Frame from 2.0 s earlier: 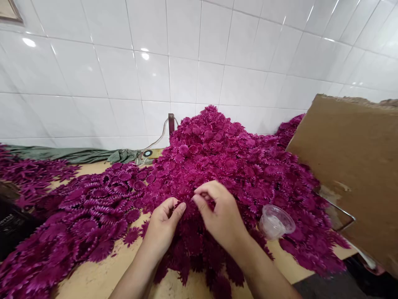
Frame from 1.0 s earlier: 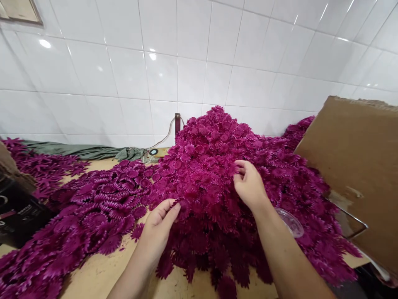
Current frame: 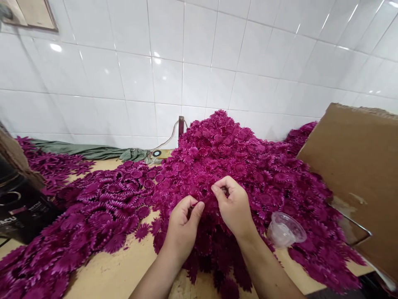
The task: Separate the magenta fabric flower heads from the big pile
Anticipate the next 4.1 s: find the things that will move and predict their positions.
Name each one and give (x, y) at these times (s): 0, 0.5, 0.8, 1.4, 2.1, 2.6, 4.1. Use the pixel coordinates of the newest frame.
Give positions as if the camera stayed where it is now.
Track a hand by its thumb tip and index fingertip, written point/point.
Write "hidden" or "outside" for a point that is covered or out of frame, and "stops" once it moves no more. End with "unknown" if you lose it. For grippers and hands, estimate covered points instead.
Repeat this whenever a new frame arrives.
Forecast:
small stack of magenta flower heads: (193, 209) (184, 215) (189, 211) (177, 214) (188, 210) (214, 200) hidden
left hand: (203, 200)/(199, 214) (196, 209)/(193, 216) (196, 210)/(187, 221) (180, 208)/(180, 217) (194, 203)/(187, 220) (220, 199)/(222, 193) (212, 205)/(211, 203)
right hand: (211, 186)/(212, 192) (231, 177)/(231, 170) (198, 210)/(196, 211) (227, 180)/(231, 182) (214, 195)/(216, 196) (209, 207)/(217, 213) (207, 220)/(211, 195)

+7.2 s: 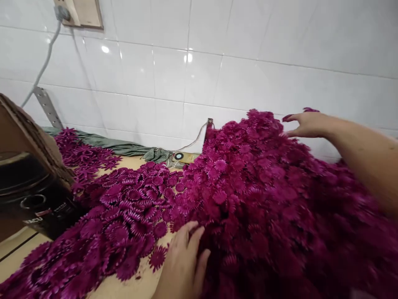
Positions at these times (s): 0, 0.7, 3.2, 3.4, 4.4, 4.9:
big heap of magenta flower heads: (264, 199) (274, 212) hidden (281, 209) (287, 212) (287, 212)
low pile of nested magenta flower heads: (118, 220) (118, 220) (102, 225) (113, 213) stops
left hand: (201, 248)/(203, 228) (205, 268)/(197, 216) (174, 231)/(180, 225) (184, 210)/(191, 206) (191, 195)/(188, 189) (237, 238)/(237, 263)

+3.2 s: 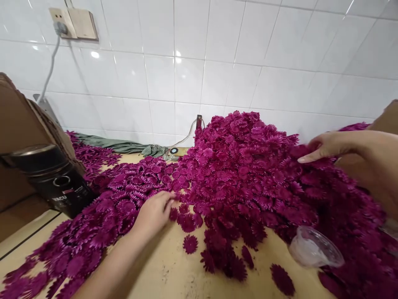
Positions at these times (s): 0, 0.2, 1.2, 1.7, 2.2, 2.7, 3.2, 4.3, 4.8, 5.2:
small stack of magenta flower heads: hidden hidden hidden (217, 209) (225, 206) (235, 206) (224, 211) (217, 219) stops
low pile of nested magenta flower heads: (112, 208) (119, 199) (119, 199) (119, 199) (119, 199) (119, 199) (119, 199) (119, 199) (119, 199) (124, 190)
left hand: (171, 201)/(177, 199) (179, 188)/(185, 187) (185, 178)/(182, 174) (216, 195)/(217, 214) (217, 206)/(217, 217) (190, 182)/(186, 176) (191, 179)/(185, 167) (184, 177)/(184, 162) (182, 178)/(178, 161) (180, 176)/(183, 166)

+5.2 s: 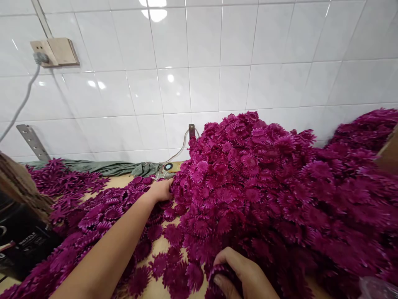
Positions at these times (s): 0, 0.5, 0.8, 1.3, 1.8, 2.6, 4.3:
low pile of nested magenta flower heads: (99, 228) (100, 246) (91, 252) (87, 246) (87, 246) (87, 246) (103, 225)
left hand: (174, 199)/(177, 185) (133, 207)/(148, 187) (132, 216)/(138, 182) (182, 214)/(181, 207) (194, 193)/(193, 194) (178, 193)/(176, 194) (160, 186)/(160, 182)

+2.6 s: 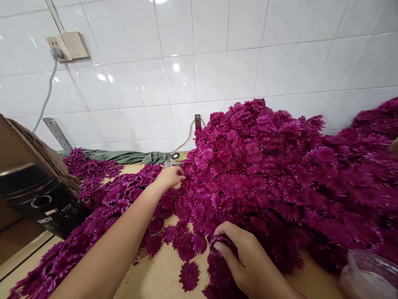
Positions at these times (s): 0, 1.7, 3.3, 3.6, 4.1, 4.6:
small stack of magenta flower heads: (221, 244) hidden hidden (229, 238) (294, 265) (294, 284)
big heap of magenta flower heads: (262, 174) (262, 174) (263, 180) (268, 178) (281, 192) (279, 184)
low pile of nested magenta flower heads: (112, 212) (122, 200) (119, 215) stops
left hand: (185, 178)/(183, 179) (168, 172)/(168, 169) (200, 185)/(199, 181) (218, 196)/(211, 196) (210, 259)/(192, 207) (249, 265)/(233, 216)

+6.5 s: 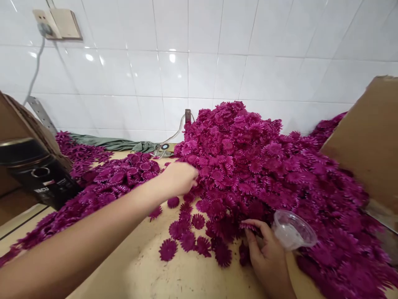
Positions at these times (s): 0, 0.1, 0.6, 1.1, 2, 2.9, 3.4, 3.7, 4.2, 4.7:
small stack of magenta flower heads: (250, 228) (248, 227) (243, 231) (207, 221) (183, 216) (195, 214) (197, 222) (181, 221) (181, 214) (182, 219)
big heap of magenta flower heads: (246, 166) (233, 165) stops
low pile of nested magenta flower heads: (106, 189) (106, 189) (94, 199) (100, 193) stops
left hand: (196, 181)/(195, 183) (182, 197)/(183, 195) (158, 190)/(163, 186) (212, 228)/(218, 216) (184, 214)/(186, 222) (200, 210)/(191, 218) (199, 212)/(199, 222) (189, 225)/(183, 230) (182, 209)/(178, 223) (187, 224)/(185, 227)
right hand: (248, 229)/(244, 223) (247, 229)/(243, 224) (239, 223)/(238, 235) (213, 209)/(211, 223) (189, 211)/(181, 210) (190, 216)/(195, 206) (202, 220)/(198, 218) (208, 193)/(206, 199) (175, 212)/(177, 204) (189, 203)/(184, 208)

